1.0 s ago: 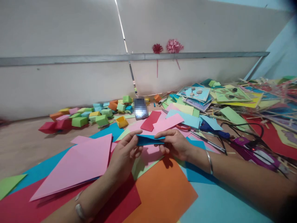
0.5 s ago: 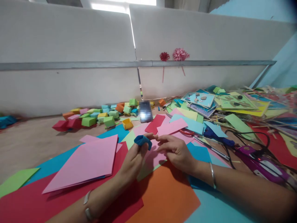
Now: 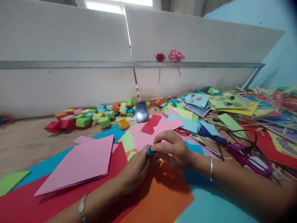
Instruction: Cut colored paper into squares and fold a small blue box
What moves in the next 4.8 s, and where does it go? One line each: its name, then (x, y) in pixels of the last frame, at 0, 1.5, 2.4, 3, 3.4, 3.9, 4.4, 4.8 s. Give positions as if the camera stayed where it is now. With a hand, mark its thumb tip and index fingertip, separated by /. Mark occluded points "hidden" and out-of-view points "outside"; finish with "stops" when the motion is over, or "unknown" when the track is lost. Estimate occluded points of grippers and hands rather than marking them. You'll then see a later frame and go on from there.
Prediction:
folded blue origami paper: (150, 152) (155, 147) (154, 156) (154, 147) (155, 152) (155, 153) (151, 143) (151, 150)
left hand: (156, 155)/(156, 157) (149, 149)/(154, 149) (154, 152)/(152, 159) (147, 146)/(148, 154) (151, 148)/(148, 156) (149, 150)/(152, 153) (150, 148)/(150, 143) (146, 142)/(146, 145)
right hand: (156, 152)/(152, 152) (158, 145)/(162, 146) (153, 149)/(155, 154) (158, 139)/(159, 143) (157, 147)/(159, 154) (160, 149)/(162, 154) (155, 144)/(152, 147) (157, 151)/(155, 155)

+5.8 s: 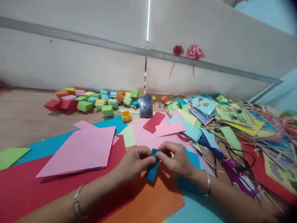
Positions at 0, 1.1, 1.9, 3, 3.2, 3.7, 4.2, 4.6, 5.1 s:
folded blue origami paper: (154, 165) (153, 149) (154, 151) (150, 151) (151, 148) (154, 146) (155, 150) (152, 151) (150, 151)
left hand: (158, 158)/(151, 164) (146, 148)/(146, 149) (141, 159)/(144, 162) (144, 156)/(139, 159) (144, 151)/(141, 151) (146, 144)/(146, 139) (150, 151)/(147, 152) (148, 155)/(151, 140) (147, 156)/(151, 140)
right hand: (158, 153)/(159, 156) (161, 145)/(159, 147) (163, 150)/(162, 154) (164, 152)/(161, 156) (165, 151)/(163, 156) (163, 144)/(162, 148) (164, 141)/(161, 140) (163, 143)/(158, 142) (163, 148)/(158, 152)

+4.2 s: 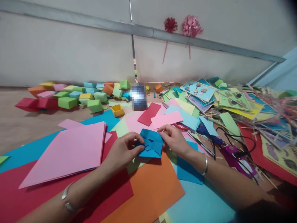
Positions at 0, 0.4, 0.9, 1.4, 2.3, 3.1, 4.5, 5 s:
left hand: (145, 145)/(143, 147) (145, 149)/(147, 133) (144, 150)/(146, 133) (142, 147)/(144, 135) (133, 145)/(140, 147) (143, 158)/(141, 158) (145, 145)/(142, 148) (138, 147)/(132, 148)
right hand: (160, 133)/(157, 133) (159, 136)/(154, 135) (160, 141)/(155, 145) (162, 144)/(160, 144) (161, 144)/(163, 147) (162, 144)/(163, 147) (151, 147)/(157, 147) (158, 146)/(164, 144)

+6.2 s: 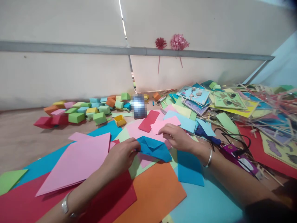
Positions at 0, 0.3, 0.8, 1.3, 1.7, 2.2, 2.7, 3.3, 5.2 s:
folded blue origami paper: (153, 149) (147, 161) (149, 155) (150, 145) (151, 146) (150, 147) (154, 144) (151, 147) (146, 153)
left hand: (134, 150)/(138, 153) (129, 150)/(137, 153) (146, 151)/(148, 150) (144, 148)/(145, 152) (148, 149)/(141, 154) (146, 151)/(148, 148) (151, 164)/(153, 150) (142, 165)/(140, 159) unknown
right hand: (163, 137)/(158, 138) (156, 148)/(152, 150) (152, 152)/(154, 154) (157, 145)/(158, 146) (156, 146)/(162, 145) (156, 143)/(161, 141) (161, 154)/(160, 156) (165, 155)/(162, 154) (158, 148)/(159, 154)

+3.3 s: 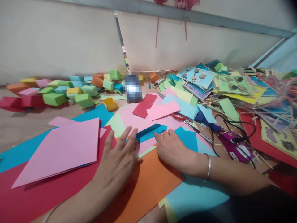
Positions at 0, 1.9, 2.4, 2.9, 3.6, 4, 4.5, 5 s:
folded blue origami paper: (148, 134) (142, 139) (145, 139) (145, 138) (145, 139) (150, 140) (150, 137) (144, 147)
right hand: (162, 142)/(159, 141) (155, 135)/(156, 140) (155, 140)/(155, 144) (156, 141)/(155, 146) (148, 157)/(152, 146) (153, 136)/(150, 130) (152, 132)/(155, 133) (149, 138)/(149, 137)

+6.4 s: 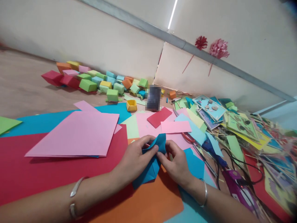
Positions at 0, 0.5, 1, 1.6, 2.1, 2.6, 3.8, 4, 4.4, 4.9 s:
folded blue origami paper: (152, 161) (149, 165) (152, 170) (153, 172) (156, 169) (154, 169) (158, 162) (162, 162) (160, 160) (162, 163)
left hand: (159, 145)/(160, 146) (153, 145)/(155, 146) (154, 151)/(162, 152) (151, 151)/(158, 154) (154, 150)/(158, 144) (153, 151)/(155, 147) (157, 149)/(158, 148) (160, 155)/(161, 150) (159, 153)/(160, 147) (160, 149)/(160, 145)
right hand: (158, 152)/(159, 149) (160, 154)/(156, 156) (158, 156)/(161, 147) (160, 158)/(157, 153) (162, 154)/(160, 155) (162, 154)/(161, 156) (165, 147)/(162, 147) (164, 148)/(163, 150) (161, 148)/(162, 150) (165, 148)/(162, 149)

